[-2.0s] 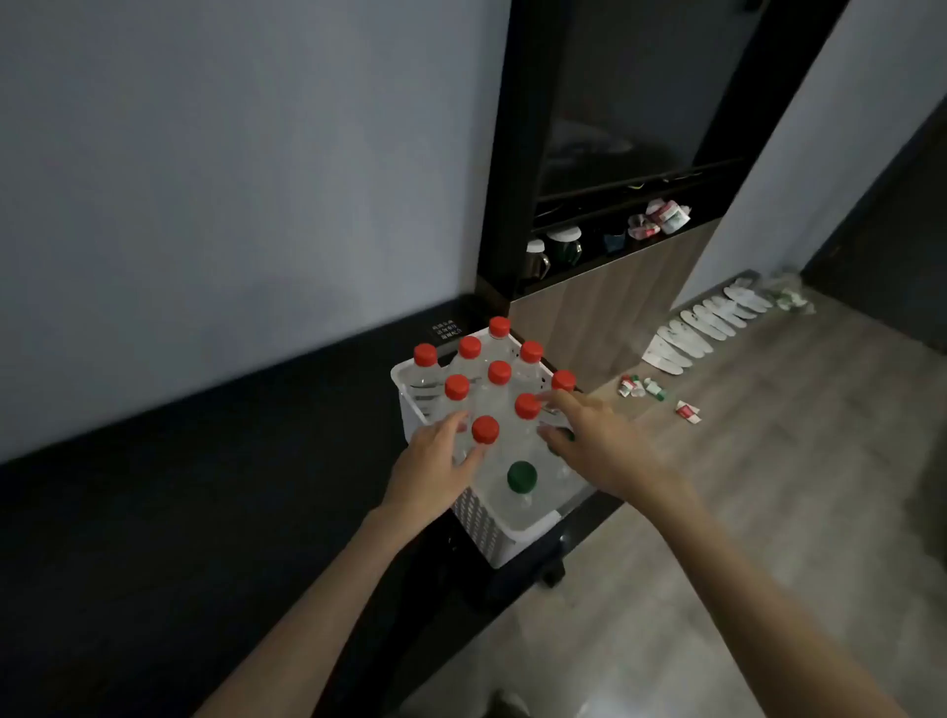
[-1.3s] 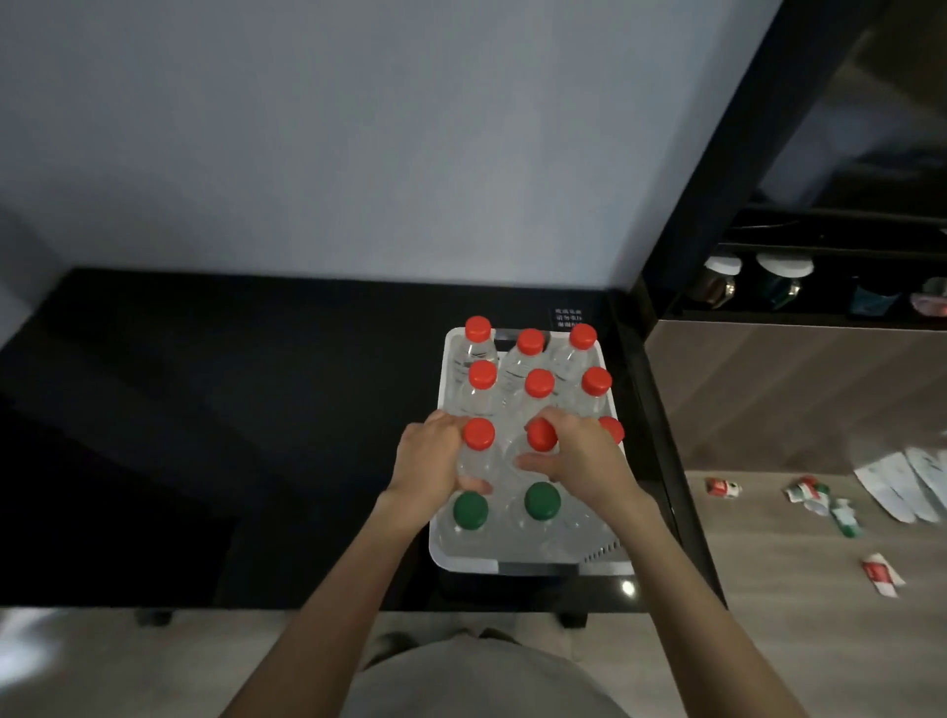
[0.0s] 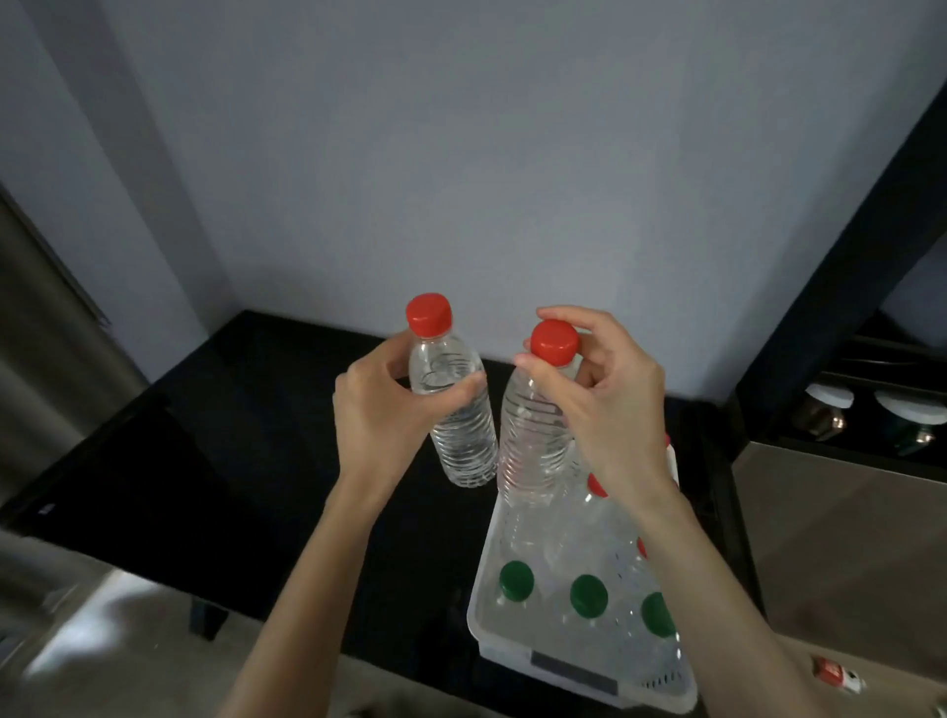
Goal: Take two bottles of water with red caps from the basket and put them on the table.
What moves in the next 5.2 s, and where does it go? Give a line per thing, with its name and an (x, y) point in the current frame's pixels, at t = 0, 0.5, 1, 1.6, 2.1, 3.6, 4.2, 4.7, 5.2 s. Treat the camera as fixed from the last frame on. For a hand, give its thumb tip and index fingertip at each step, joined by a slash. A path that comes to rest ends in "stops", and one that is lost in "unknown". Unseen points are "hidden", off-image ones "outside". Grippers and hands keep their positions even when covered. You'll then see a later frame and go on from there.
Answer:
red-capped water bottle: (451, 397) (344, 419) (328, 414) (325, 417) hidden (327, 423) stops
red-capped water bottle: (537, 419) (400, 422) (367, 414) stops
red-capped water bottle: (541, 479) (541, 479) (541, 479) (541, 479) (541, 479) (540, 500) (545, 430) (478, 353) (450, 381)
red-capped water bottle: (589, 506) (589, 506) (589, 506) (589, 506) (589, 506) (588, 513) (596, 442) (524, 365) (477, 376)
left hand: (479, 376)/(447, 338) (363, 398)/(344, 366) (340, 408)/(330, 379) (328, 418)/(321, 374) (340, 329)/(344, 295) (545, 514)/(549, 479) (562, 442)/(550, 404) (492, 347)/(484, 303) (462, 372)/(451, 341)
right hand: (516, 357)/(538, 315) (376, 376)/(388, 347) (351, 386)/(359, 364) (352, 378)/(363, 353) (438, 358)/(455, 323) (568, 520)/(579, 480) (579, 418)/(607, 391) (510, 329)/(539, 297) (467, 347)/(483, 324)

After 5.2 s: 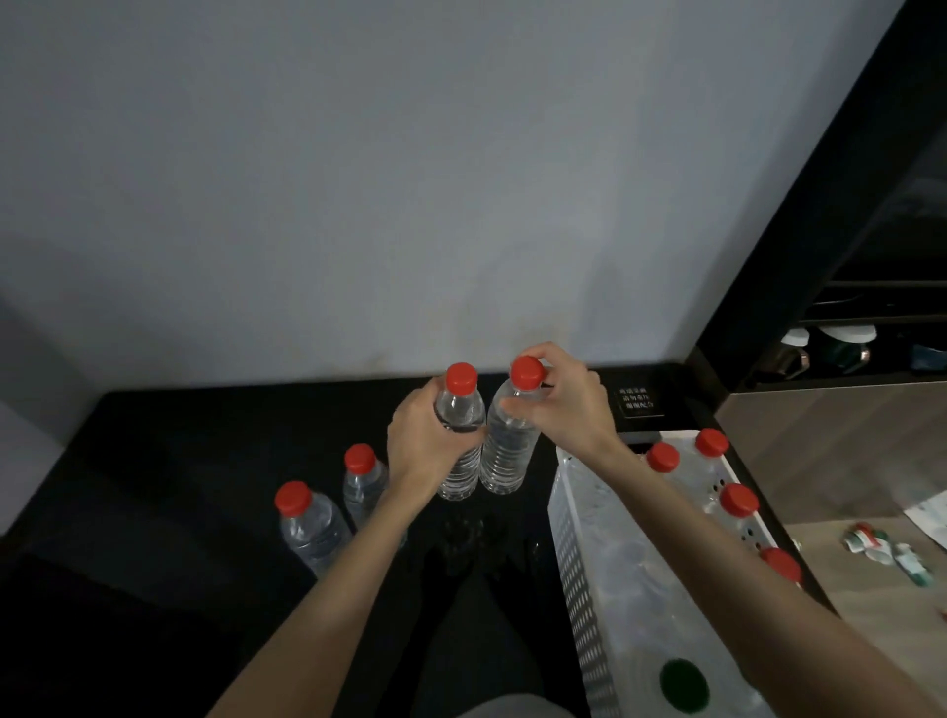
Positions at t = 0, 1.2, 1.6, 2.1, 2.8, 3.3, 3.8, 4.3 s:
red-capped water bottle: (459, 432) (461, 405) (459, 419) stops
red-capped water bottle: (512, 429) (498, 405) stops
red-capped water bottle: (651, 483) (651, 483) (651, 483) (651, 483) (654, 499) (666, 502) (704, 447) (549, 413)
red-capped water bottle: (721, 521) (721, 521) (721, 521) (721, 521) (707, 520) (725, 524) (780, 461) (615, 426)
left hand: (493, 430)/(464, 393) (471, 393)/(441, 352) (541, 407)/(525, 357) (674, 487)/(663, 423) (678, 531)/(663, 471) (690, 530)/(666, 464) (743, 467)/(703, 399) (593, 420)/(553, 340)
right hand: (502, 402)/(514, 370) (506, 374)/(514, 336) (632, 417)/(626, 383) (728, 511)/(733, 475) (696, 538)/(707, 489) (709, 514)/(732, 481) (773, 416)/(793, 387) (596, 368)/(612, 332)

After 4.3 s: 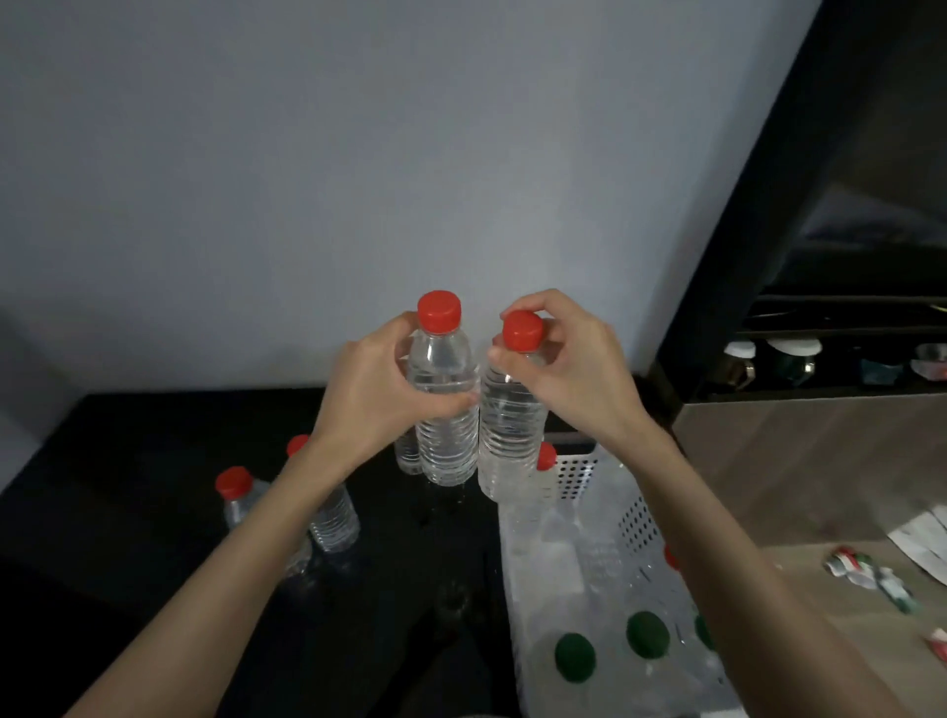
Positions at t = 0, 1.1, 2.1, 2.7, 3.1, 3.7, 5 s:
red-capped water bottle: (444, 392) (353, 535) hidden (349, 545) stops
red-capped water bottle: (512, 409) (396, 477) stops
red-capped water bottle: (540, 486) (540, 486) (540, 486) (542, 483) (554, 495) (553, 471) (45, 650)
red-capped water bottle: (629, 463) (629, 463) (629, 463) (618, 473) (610, 483) (611, 467) (172, 631)
left hand: (484, 399)/(454, 329) (375, 543)/(344, 486) (413, 443)/(379, 392) (565, 491)/(531, 441) (574, 513)/(550, 457) (580, 487)/(544, 441) (70, 655)/(24, 550)
right hand: (487, 353)/(503, 321) (380, 462)/(384, 436) (498, 410)/(486, 368) (615, 481)/(611, 430) (603, 499)/(603, 450) (601, 473)/(619, 431) (97, 648)/(145, 563)

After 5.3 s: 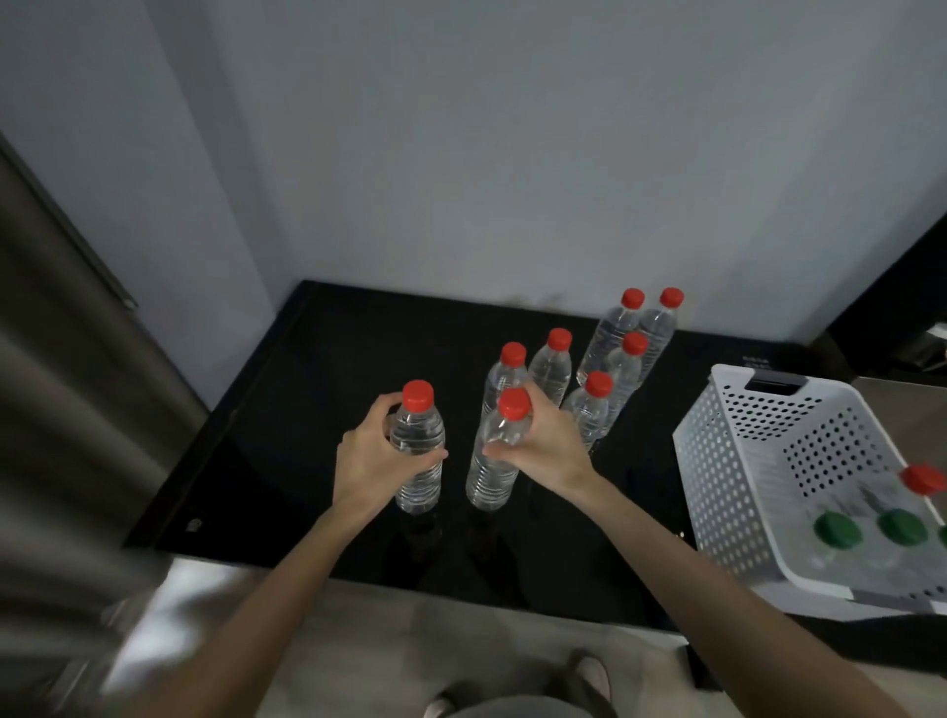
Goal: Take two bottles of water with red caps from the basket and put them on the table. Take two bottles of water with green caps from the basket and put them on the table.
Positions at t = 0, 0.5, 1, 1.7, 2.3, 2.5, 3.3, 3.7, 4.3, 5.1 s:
red-capped water bottle: (417, 449) (419, 468) stops
green-capped water bottle: (806, 545) (806, 545) (806, 545) (806, 545) (801, 549) (796, 546) (818, 520) (900, 466) (652, 482) (562, 503)
green-capped water bottle: (872, 543) (872, 543) (872, 543) (872, 543) (848, 540) (840, 536) (905, 531) outside (726, 472) (602, 484)
left hand: (446, 455)/(410, 396) (442, 482)/(415, 426) (469, 438)/(421, 355) (900, 534)/(862, 439) (855, 573)/(796, 495) (850, 577)/(792, 516) (857, 529)/(827, 486) outside/(908, 415) (704, 475)/(649, 449) (598, 501)/(567, 472)
right hand: (484, 450)/(498, 402) (491, 478)/(500, 433) (554, 437)/(561, 388) outside (833, 559)/(841, 506) (826, 555)/(836, 498) (897, 534)/(926, 488) outside (722, 461)/(730, 394) (594, 489)/(602, 436)

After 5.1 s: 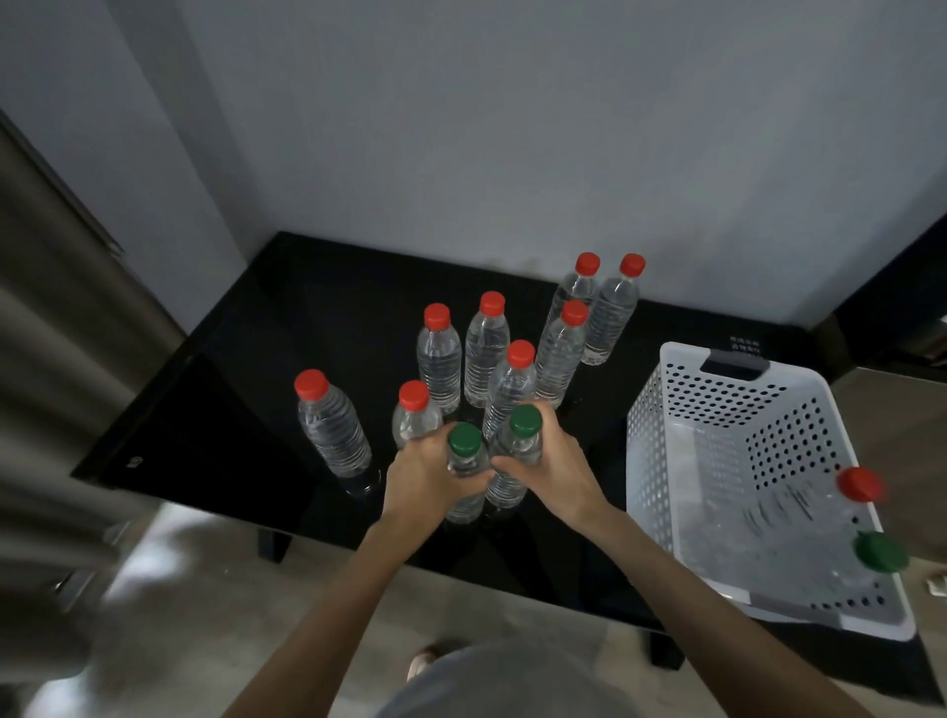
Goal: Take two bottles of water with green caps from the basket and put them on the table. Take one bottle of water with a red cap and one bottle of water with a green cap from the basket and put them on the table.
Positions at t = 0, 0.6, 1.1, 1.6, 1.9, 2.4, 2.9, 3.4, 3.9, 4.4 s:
red-capped water bottle: (811, 505) (811, 505) (811, 505) (797, 502) (801, 495) (731, 476) (738, 460) (780, 452) (751, 370) (592, 438)
green-capped water bottle: (833, 563) (833, 563) (833, 563) (804, 560) (806, 561) (797, 546) (777, 522) (834, 518) (815, 443) (653, 431)
left hand: (494, 474)/(472, 443) (511, 424)/(510, 383) (774, 475)/(776, 425) (838, 527)/(835, 463) (844, 530)/(838, 473) (775, 488)/(752, 452) (793, 489)/(749, 437) (838, 475)/(785, 406) (813, 393)/(757, 309) (638, 462)/(602, 387)
right hand: (493, 462)/(512, 408) (586, 441)/(585, 384) (893, 523)/(905, 488) (851, 562)/(887, 541) (852, 564)/(885, 541) (826, 542)/(848, 528) (791, 544)/(820, 491) (853, 522)/(899, 483) (856, 436)/(913, 390) (642, 421)/(679, 384)

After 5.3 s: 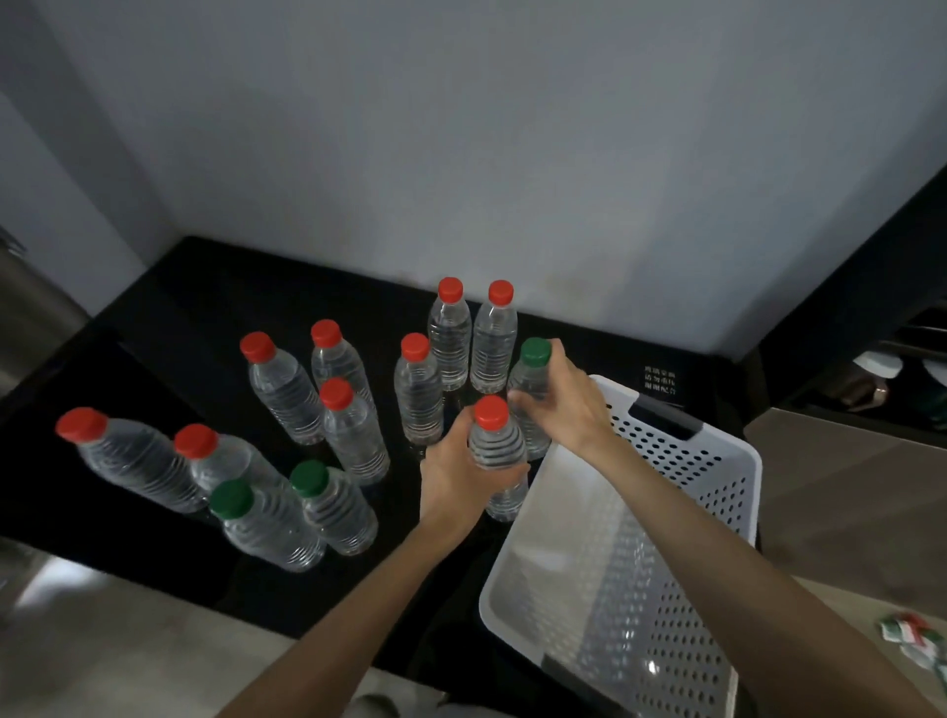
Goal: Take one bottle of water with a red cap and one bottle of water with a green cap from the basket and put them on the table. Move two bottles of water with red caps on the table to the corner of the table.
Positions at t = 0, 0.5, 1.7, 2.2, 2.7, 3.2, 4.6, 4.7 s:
red-capped water bottle: (139, 460) (139, 460) (139, 460) (139, 460) (139, 460) (139, 460) (89, 436) (64, 413)
red-capped water bottle: (229, 463) (229, 463) (229, 463) (229, 463) (229, 463) (229, 463) (155, 458) (117, 435)
red-capped water bottle: (497, 457) (487, 460) (457, 438) stops
green-capped water bottle: (528, 397) (514, 380) (517, 373) stops
left hand: (530, 469)/(490, 413) (517, 465)/(479, 413) (485, 454)/(456, 405) (477, 458)/(442, 390) (94, 565)/(84, 458) outside (41, 451)/(69, 406) (11, 424)/(45, 381)
right hand: (507, 394)/(532, 355) (496, 383)/(516, 341) (581, 504)/(546, 471) (565, 485)/(541, 457) (272, 548)/(245, 499) outside (112, 402)/(136, 406) (68, 377)/(99, 378)

